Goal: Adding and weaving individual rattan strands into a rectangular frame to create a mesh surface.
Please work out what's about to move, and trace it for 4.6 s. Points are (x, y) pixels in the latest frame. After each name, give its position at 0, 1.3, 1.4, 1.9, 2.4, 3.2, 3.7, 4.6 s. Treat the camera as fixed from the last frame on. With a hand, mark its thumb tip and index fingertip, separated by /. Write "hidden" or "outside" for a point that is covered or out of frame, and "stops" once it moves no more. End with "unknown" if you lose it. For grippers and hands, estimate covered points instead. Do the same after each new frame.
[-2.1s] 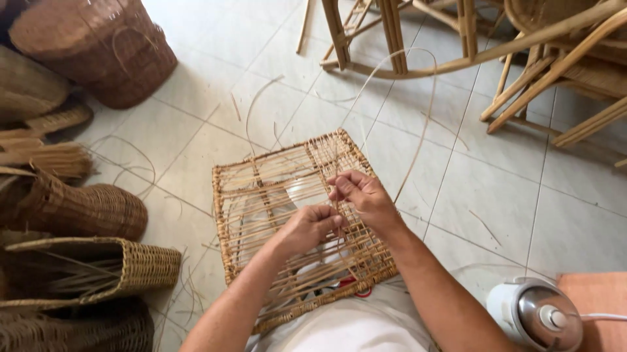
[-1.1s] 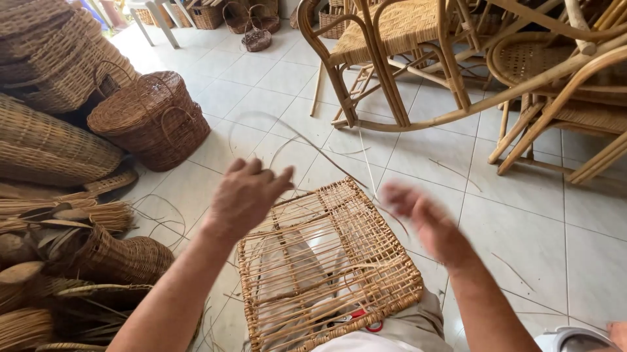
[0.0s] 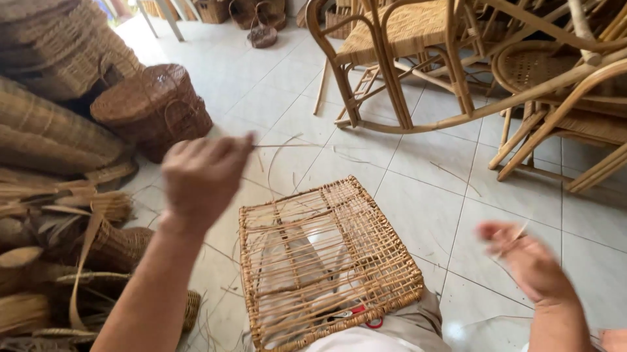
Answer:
rectangular woven rattan frame: (325, 262) (325, 262) (325, 262) (325, 262) (325, 262) (325, 262) (303, 232) (301, 237)
long thin rattan strand: (289, 146) (211, 169) (250, 176) (353, 186) (365, 221) (319, 202) (410, 249) (437, 248)
left hand: (250, 135)/(238, 148) (303, 175)/(315, 169) (357, 198)/(369, 188) (252, 176)/(255, 174) (322, 210)/(322, 208) (302, 213)/(280, 185) (321, 275)/(316, 270) (316, 266)/(316, 264)
right hand: (505, 244)/(488, 230) (596, 187)/(578, 157) (452, 204)/(455, 175) (462, 217)/(454, 209) (413, 238)/(399, 203) (336, 211)/(330, 216) (350, 238)/(346, 249) (359, 240)/(342, 236)

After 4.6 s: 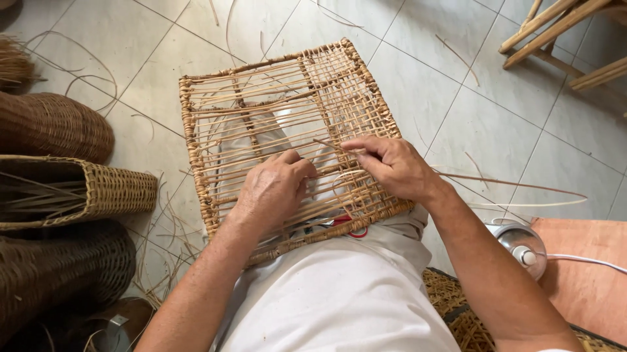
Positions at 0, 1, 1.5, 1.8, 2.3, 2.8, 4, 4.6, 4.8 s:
rectangular woven rattan frame: (292, 149) (295, 147) (298, 146) (297, 146) (297, 147) (299, 150) (300, 154) (298, 162) (301, 164)
long thin rattan strand: (460, 177) (443, 177) (436, 207) (443, 226) (334, 195) (323, 191) (326, 189) (315, 186) (315, 183)
left hand: (307, 182)/(307, 179) (311, 180)/(303, 180) (311, 183)/(305, 181) (310, 183)/(304, 183) (307, 183)/(302, 173) (292, 173)/(289, 173) (294, 178)/(300, 164) (298, 156)/(297, 154) (294, 158)/(294, 156)
right hand: (364, 157)/(343, 151) (343, 180)/(345, 181) (343, 201)/(348, 200) (338, 200)/(338, 196) (351, 213)/(346, 206) (346, 213)/(348, 209) (335, 217)/(327, 205) (333, 212)/(328, 204) (335, 211)/(328, 201)

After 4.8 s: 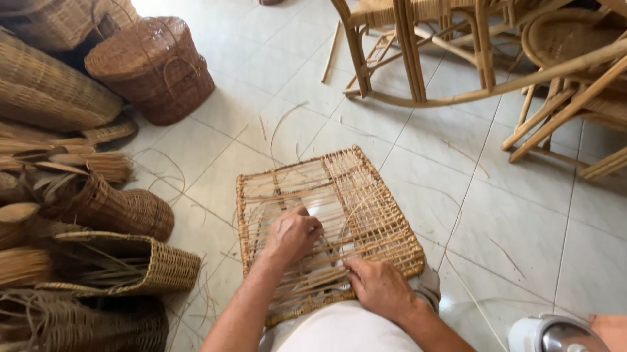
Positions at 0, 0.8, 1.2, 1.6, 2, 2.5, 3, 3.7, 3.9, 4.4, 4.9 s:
long thin rattan strand: (335, 250) (333, 242) (329, 237) (333, 240) (333, 242) (336, 246) (327, 237) (337, 244) (336, 242) (328, 233) (332, 237)
left hand: (318, 229)/(318, 228) (317, 229)/(312, 227) (313, 226)/(315, 218) (308, 220)/(312, 219) (307, 219)/(307, 221) (314, 226)/(311, 225) (307, 219)/(308, 212) (311, 216)/(312, 212) (310, 218)/(310, 213) (302, 205)/(304, 203) (308, 210)/(304, 205)
right hand: (354, 275)/(347, 267) (349, 269)/(342, 260) (341, 262)/(340, 258) (359, 278)/(348, 257) (362, 276)/(351, 259) (364, 276)/(350, 263) (352, 268)/(340, 254) (370, 280)/(354, 262) (366, 279)/(353, 262) (356, 276)/(345, 256) (366, 288)/(356, 264)

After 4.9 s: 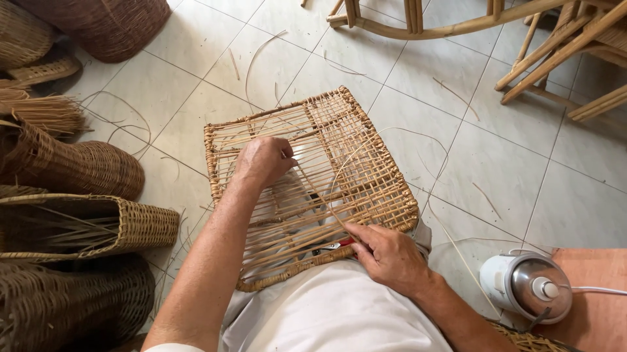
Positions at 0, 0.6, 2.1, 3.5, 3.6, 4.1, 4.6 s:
long thin rattan strand: (319, 195) (321, 197) (326, 199) (315, 195) (314, 194) (311, 180) (289, 171)
left hand: (293, 165)/(288, 160) (297, 157)/(294, 158) (291, 160)/(292, 159) (285, 157)/(296, 153) (285, 155)/(295, 155) (273, 137)/(278, 142) outside

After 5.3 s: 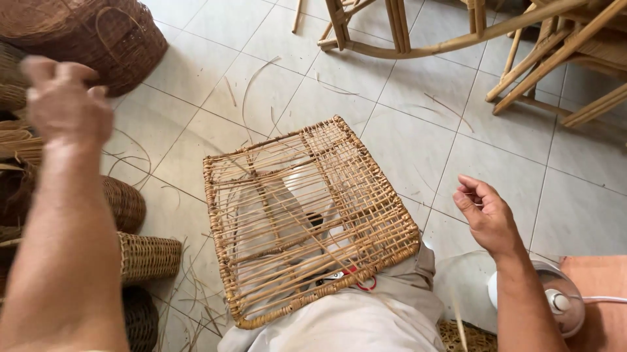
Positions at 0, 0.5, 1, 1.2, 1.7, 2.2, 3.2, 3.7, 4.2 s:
long thin rattan strand: (289, 213) (292, 223) (285, 229) (301, 225) (284, 216) (282, 217) (278, 225) (163, 158) hidden
left hand: (90, 92)/(83, 82) (251, 188)/(253, 183) (244, 180)/(252, 178) (245, 174)/(252, 174) (108, 104)/(115, 94) (238, 178)/(239, 179) (232, 190)/(228, 188) (110, 133)/(106, 136) unknown
right hand: (458, 197)/(459, 180) (410, 251)/(402, 236) (570, 245)/(556, 269) (429, 186)/(412, 170) (345, 241)/(338, 228) (344, 242)/(337, 230) stops

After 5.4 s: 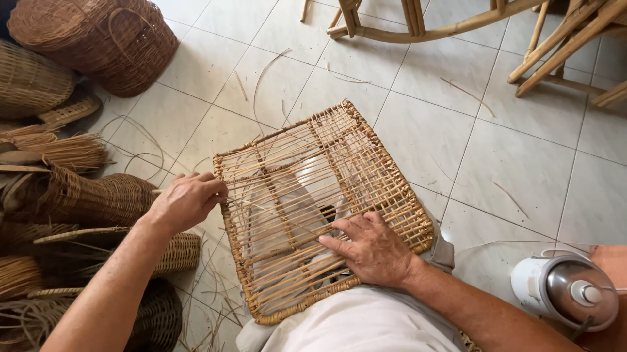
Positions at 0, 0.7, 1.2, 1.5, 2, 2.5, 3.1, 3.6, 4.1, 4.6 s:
rectangular woven rattan frame: (319, 209) (323, 219) (313, 226) (312, 212) (344, 202) (323, 188) (351, 197) (354, 190) (357, 188) (337, 193)
long thin rattan strand: (257, 205) (207, 160) (185, 158) (185, 158) (185, 158) (185, 158) (185, 158) hidden hidden hidden
left hand: (224, 198)/(222, 195) (286, 151)/(271, 151) (303, 145)/(286, 140) (306, 134)/(282, 134) (345, 151)/(325, 134) (312, 116)/(287, 113) (322, 139)/(303, 116) (340, 174)/(337, 168) (339, 127)/(329, 113) (345, 108)/(330, 100)
right hand: (342, 251)/(321, 240) (352, 258)/(333, 242) (398, 228)/(391, 202) (416, 228)/(413, 196) (477, 202)/(464, 177) (427, 198)/(482, 142) (349, 133)/(338, 55) (358, 124)/(361, 63) (366, 126)/(364, 46) (378, 158)/(416, 85)

